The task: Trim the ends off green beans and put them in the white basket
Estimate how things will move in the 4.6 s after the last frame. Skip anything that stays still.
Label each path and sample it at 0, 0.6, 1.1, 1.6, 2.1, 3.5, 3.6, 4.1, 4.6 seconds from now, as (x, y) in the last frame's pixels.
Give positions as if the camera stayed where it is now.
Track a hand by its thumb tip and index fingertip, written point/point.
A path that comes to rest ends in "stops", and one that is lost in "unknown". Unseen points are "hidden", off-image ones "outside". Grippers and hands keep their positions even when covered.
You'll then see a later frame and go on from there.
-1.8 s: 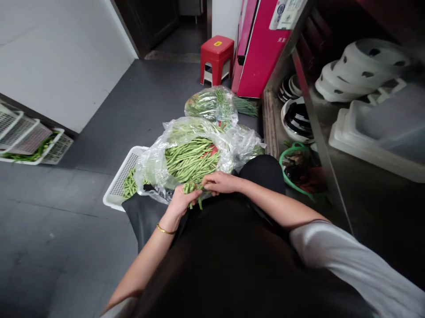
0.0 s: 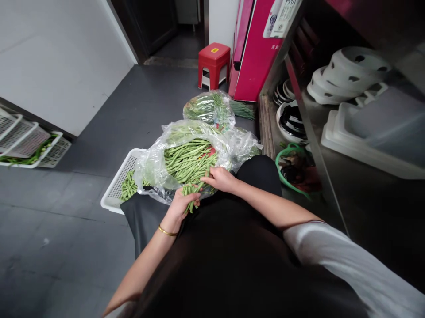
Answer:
bunch of green bean pieces: (191, 193) (196, 189) (192, 193) (188, 190) (190, 189) (178, 189) (190, 194) (194, 193) (191, 196)
left hand: (202, 196)/(200, 191) (205, 191)/(199, 185) (204, 191)/(200, 186) (194, 185)/(192, 182) (194, 179)/(192, 176) (185, 183)/(182, 180) (196, 188)/(193, 184) (204, 197)/(201, 191) (201, 198)/(199, 193)
right hand: (201, 181)/(209, 181) (198, 209)/(207, 208) (200, 186)/(203, 193) (191, 161)/(195, 159) (201, 189)/(203, 190) (200, 187)/(203, 189) (199, 193)/(201, 193) (205, 189)/(209, 186) (200, 188)/(208, 198)

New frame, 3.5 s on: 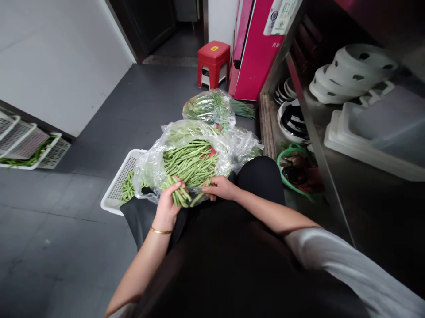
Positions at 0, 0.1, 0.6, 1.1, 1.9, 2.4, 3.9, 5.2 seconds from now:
bunch of green bean pieces: (178, 193) (190, 197) (194, 196) (194, 202) (189, 191) (193, 201) (186, 195) (128, 187)
left hand: (185, 186)/(182, 183) (196, 191)/(193, 187) (205, 200)/(201, 194) (201, 201)/(200, 196) (196, 183)/(195, 182) (199, 202)/(198, 195) (193, 192)/(189, 185) (98, 173)/(91, 173)
right hand: (201, 190)/(203, 191) (199, 196)/(202, 196) (205, 192)/(210, 188) (200, 191)/(209, 201) (205, 192)/(210, 192) (200, 189)/(201, 190) (195, 199)/(198, 198) (181, 173)/(180, 170)

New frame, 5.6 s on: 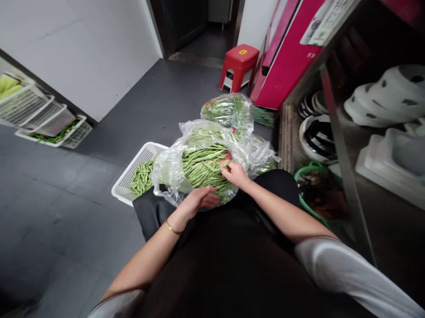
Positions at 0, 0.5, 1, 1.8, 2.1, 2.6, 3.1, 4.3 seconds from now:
bunch of green bean pieces: (214, 165) (209, 180) (214, 187) (215, 196) (211, 189) (211, 201) (202, 195) (213, 196)
left hand: (213, 187)/(219, 192) (215, 184)/(214, 183) (216, 188)/(219, 187) (218, 188)/(213, 192) (215, 187)/(210, 190) (222, 207)/(213, 208) (207, 192)/(211, 192) (221, 198)/(222, 197)
right hand: (219, 171)/(216, 171) (231, 193)/(234, 195) (226, 206)/(225, 204) (217, 188)/(220, 193) (215, 192)/(219, 193) (221, 204)/(223, 205) (219, 165)/(220, 163) (226, 227)/(234, 228)

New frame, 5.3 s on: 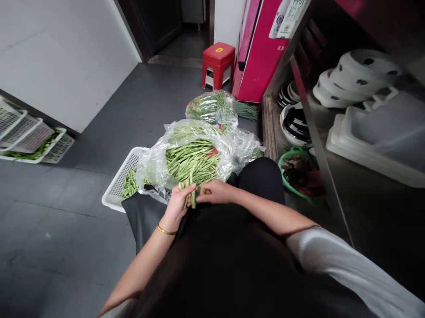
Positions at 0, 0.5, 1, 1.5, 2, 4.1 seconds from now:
bunch of green bean pieces: (189, 193) (191, 197) (196, 205) (192, 197) (188, 193) (185, 195)
left hand: (199, 186)/(194, 192) (199, 191)/(194, 194) (208, 203)/(203, 204) (204, 195)/(199, 194) (197, 189)/(198, 184) (189, 184)/(187, 188)
right hand: (197, 195)/(203, 194) (199, 196)/(205, 196) (205, 202)/(211, 206) (201, 188)/(205, 192) (194, 152)/(196, 149) (203, 180)/(209, 181)

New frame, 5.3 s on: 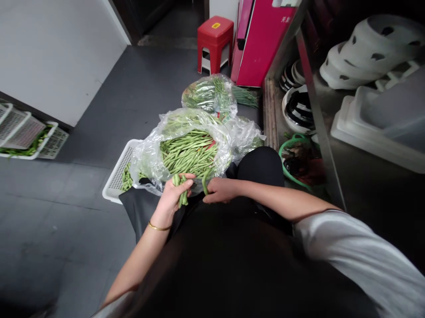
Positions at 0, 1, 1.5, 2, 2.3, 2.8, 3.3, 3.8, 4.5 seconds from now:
bunch of green bean pieces: (181, 189) (190, 193) (192, 186) (193, 194) (187, 190) (191, 191) (190, 197) (192, 194) (188, 184)
left hand: (196, 184)/(195, 180) (188, 183)/(190, 181) (193, 173)/(193, 173) (200, 192)/(197, 187) (194, 183)/(190, 179) (199, 187)/(194, 183) (194, 195)/(197, 184) (191, 186)/(193, 180) (195, 181)/(187, 178)
right hand: (205, 206)/(216, 208) (197, 159)/(199, 154) (207, 178)/(206, 180) (199, 179)/(201, 181) (203, 177)/(207, 177) (202, 182)/(206, 179) (211, 196)/(220, 195) (173, 150)/(172, 150) (210, 196)/(213, 198)

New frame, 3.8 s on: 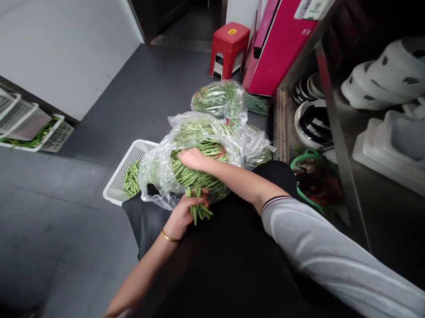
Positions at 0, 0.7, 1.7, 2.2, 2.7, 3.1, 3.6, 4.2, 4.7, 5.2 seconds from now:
bunch of green bean pieces: (198, 204) (195, 193) (199, 203) (179, 204) (132, 179) stops
long green bean: hidden hidden hidden hidden (203, 160) (206, 187) (199, 186) (205, 201) (209, 201) (203, 198)
left hand: (203, 201)/(205, 193) (209, 197)/(200, 192) (204, 201)/(205, 192) (183, 201)/(184, 185) unknown
right hand: (184, 158)/(183, 157) (220, 211)/(223, 212) (206, 199)/(207, 198) (177, 156)/(177, 150) (221, 165)/(222, 163) (217, 187)/(220, 185) (224, 205)/(227, 208) (215, 190)/(215, 190) (212, 199)/(220, 200) (208, 219)/(217, 219)

